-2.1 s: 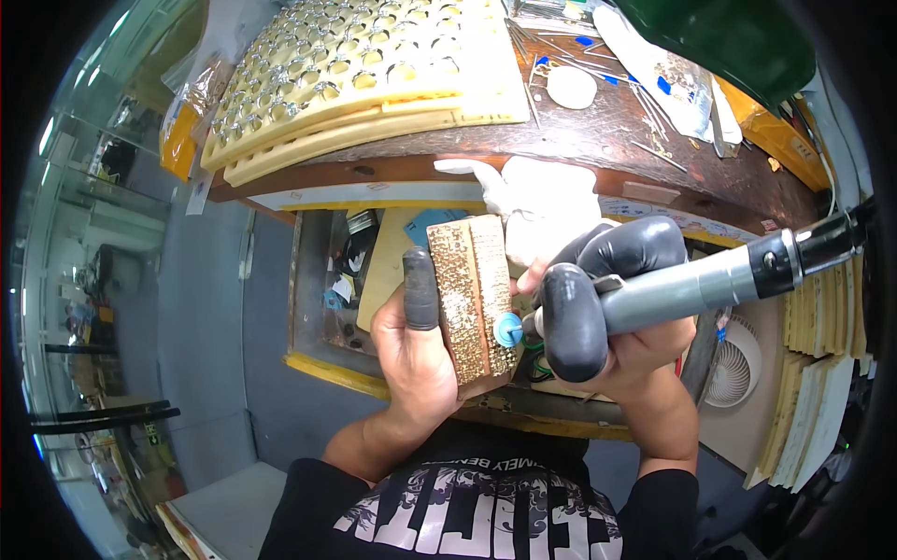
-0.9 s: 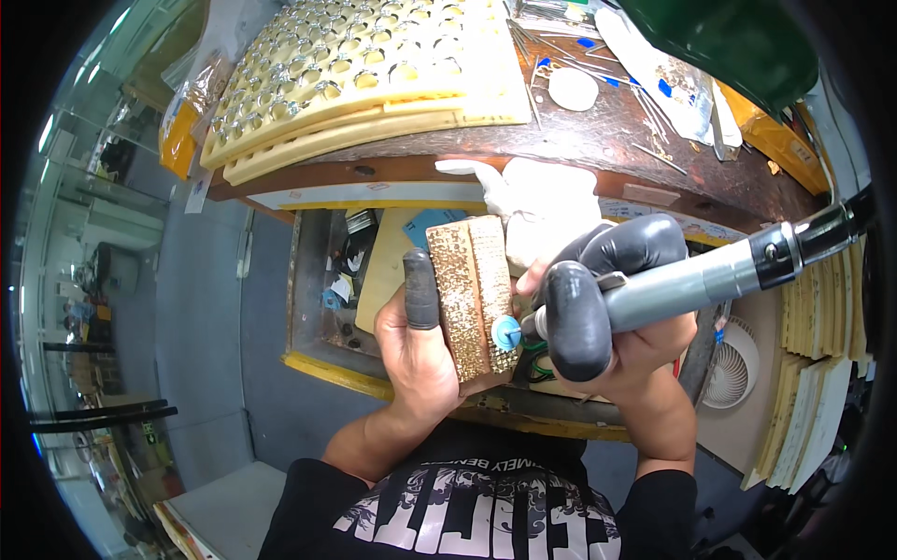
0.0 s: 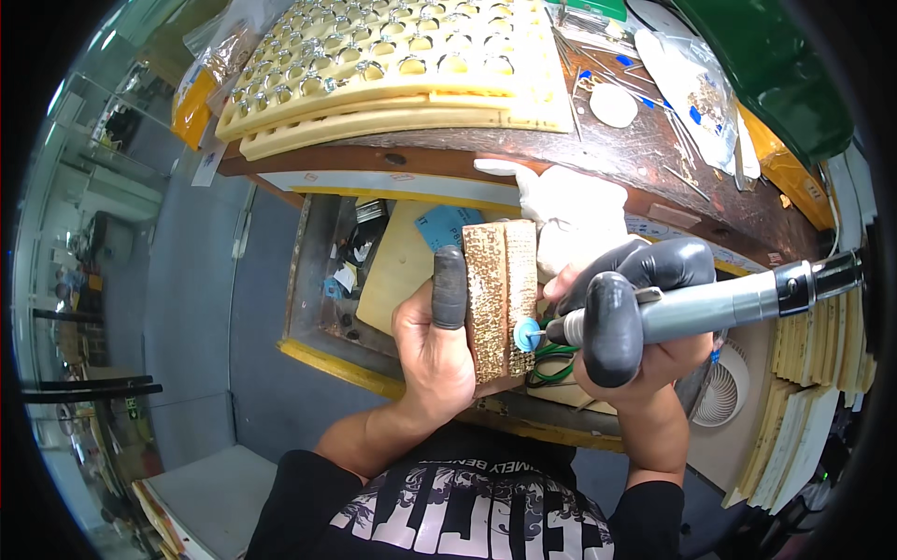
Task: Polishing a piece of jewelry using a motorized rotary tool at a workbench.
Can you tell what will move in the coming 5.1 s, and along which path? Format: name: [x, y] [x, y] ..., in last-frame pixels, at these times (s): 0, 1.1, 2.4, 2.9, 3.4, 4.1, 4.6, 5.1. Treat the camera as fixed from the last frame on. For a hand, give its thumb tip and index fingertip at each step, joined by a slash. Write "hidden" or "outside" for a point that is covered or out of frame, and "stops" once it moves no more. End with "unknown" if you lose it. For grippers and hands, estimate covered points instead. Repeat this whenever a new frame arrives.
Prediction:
right hand: [589, 287]/[606, 280] [597, 282]/[610, 302] [589, 284]/[609, 294] [567, 299]/[581, 294] [585, 291]/[608, 291] [589, 284]/[611, 285] [589, 288]/[609, 288] [584, 293]/[605, 283]

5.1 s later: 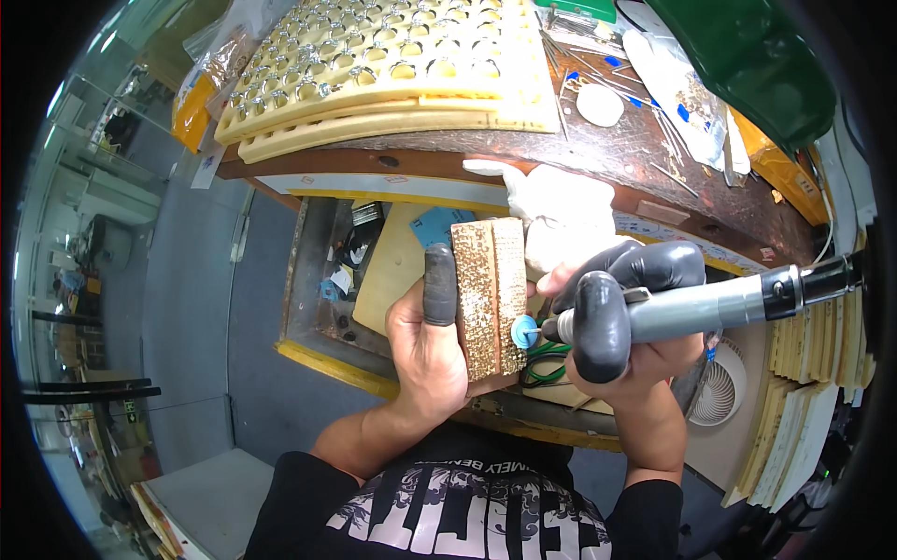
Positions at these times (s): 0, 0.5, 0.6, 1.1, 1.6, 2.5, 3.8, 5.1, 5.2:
gray rotary tool with blue polishing wheel: [698, 308] [697, 310] [697, 307] [695, 301] [691, 295] [695, 302] [697, 287] [687, 283] [685, 283]
left hand: [421, 265]/[495, 267] [426, 268]/[491, 267] [426, 269]/[489, 266] [424, 270]/[483, 261] [418, 265]/[482, 254] [426, 272]/[482, 260] stops
right hand: [573, 289]/[594, 279] [565, 293]/[584, 289] [565, 292]/[584, 290] [563, 291]/[577, 286] [572, 273]/[576, 282] [559, 283]/[572, 283] [565, 284]/[589, 256] [562, 271]/[588, 252] [563, 270]/[589, 253]

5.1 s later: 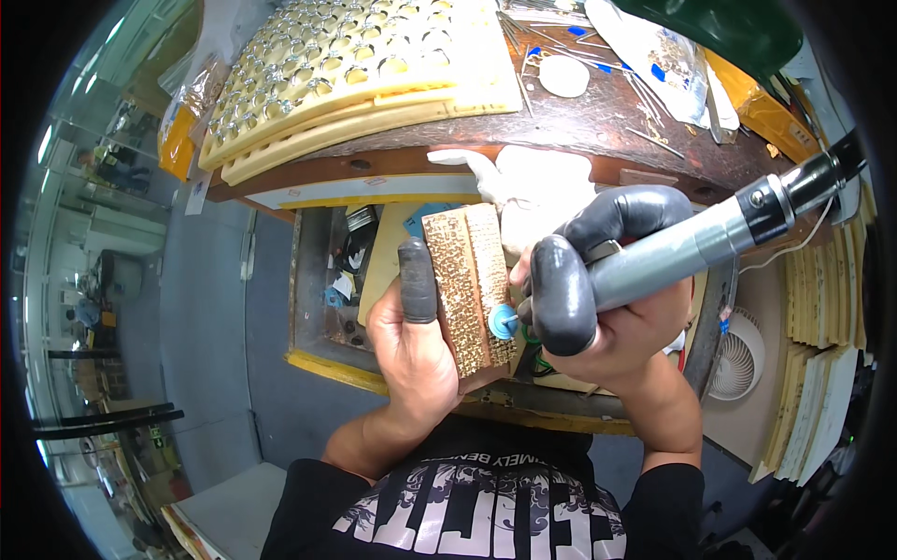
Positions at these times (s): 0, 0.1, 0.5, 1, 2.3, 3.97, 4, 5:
right hand: [541, 252]/[565, 229] [542, 251]/[566, 230] [545, 240]/[572, 227] [542, 242]/[557, 243] [533, 258]/[560, 250] [537, 251]/[567, 237] [534, 256]/[563, 243] [538, 262]/[572, 230]

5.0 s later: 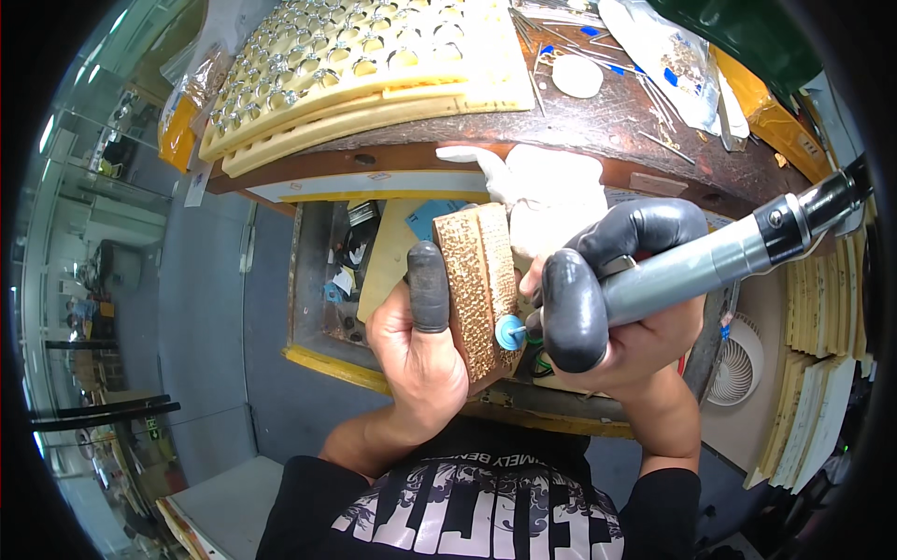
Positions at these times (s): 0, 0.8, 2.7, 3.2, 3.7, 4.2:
gray rotary tool with blue polishing wheel: [690, 270] [708, 264] [671, 255] [671, 252] [667, 248] [664, 244]
left hand: [418, 273]/[473, 263] [416, 263]/[473, 256] [411, 230]/[473, 230] [411, 229]/[475, 233] [406, 234]/[475, 236] [402, 235]/[471, 236]
right hand: [547, 266]/[584, 235] [559, 262]/[600, 231] [511, 268]/[579, 219] [511, 262]/[583, 211] stops

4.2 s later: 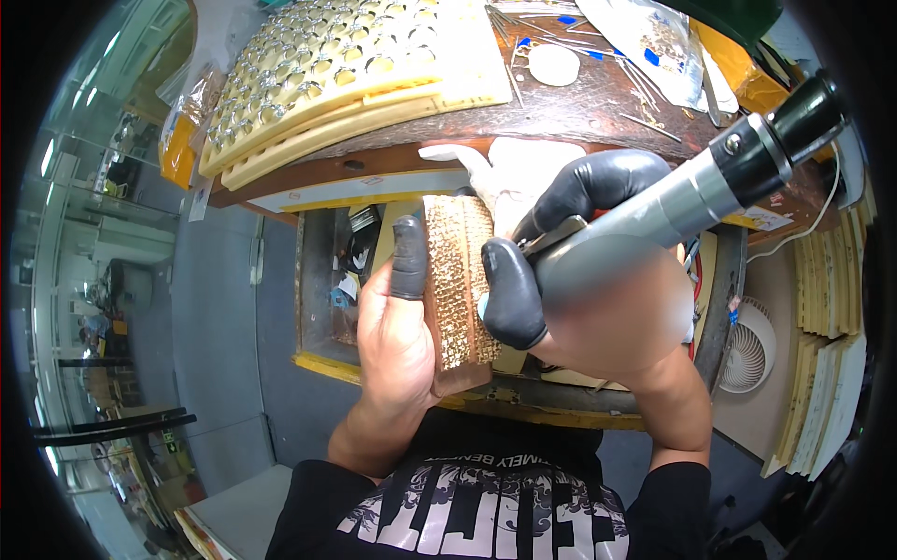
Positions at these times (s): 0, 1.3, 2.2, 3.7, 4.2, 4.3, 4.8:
right hand: [494, 253]/[555, 195] [494, 249]/[550, 192] [494, 245]/[550, 198] [497, 254]/[540, 214] [492, 252]/[539, 213] [500, 242]/[548, 199] [503, 234]/[552, 194]

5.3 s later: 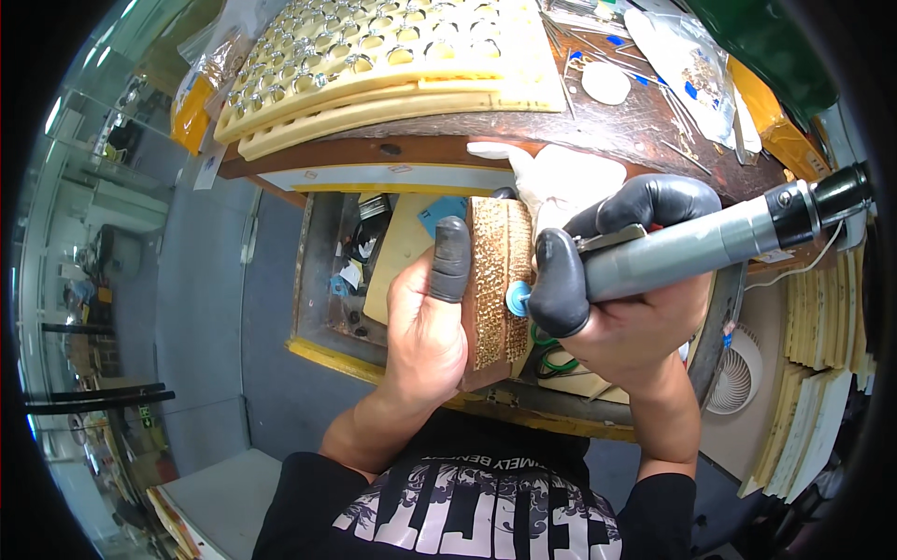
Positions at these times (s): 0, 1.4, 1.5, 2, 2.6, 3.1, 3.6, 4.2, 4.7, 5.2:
gray rotary tool with blue polishing wheel: [688, 248] [694, 265] [692, 262] [685, 264] [683, 259] [683, 262] [679, 258] [676, 255] [674, 257] [678, 262]
right hand: [546, 243]/[598, 217] [555, 267]/[607, 239] [554, 266]/[605, 241] [543, 264]/[590, 241] [544, 264]/[581, 242] [538, 264]/[578, 247] [536, 268]/[572, 242] [536, 265]/[572, 240] [538, 265]/[579, 248] [538, 270]/[591, 247]

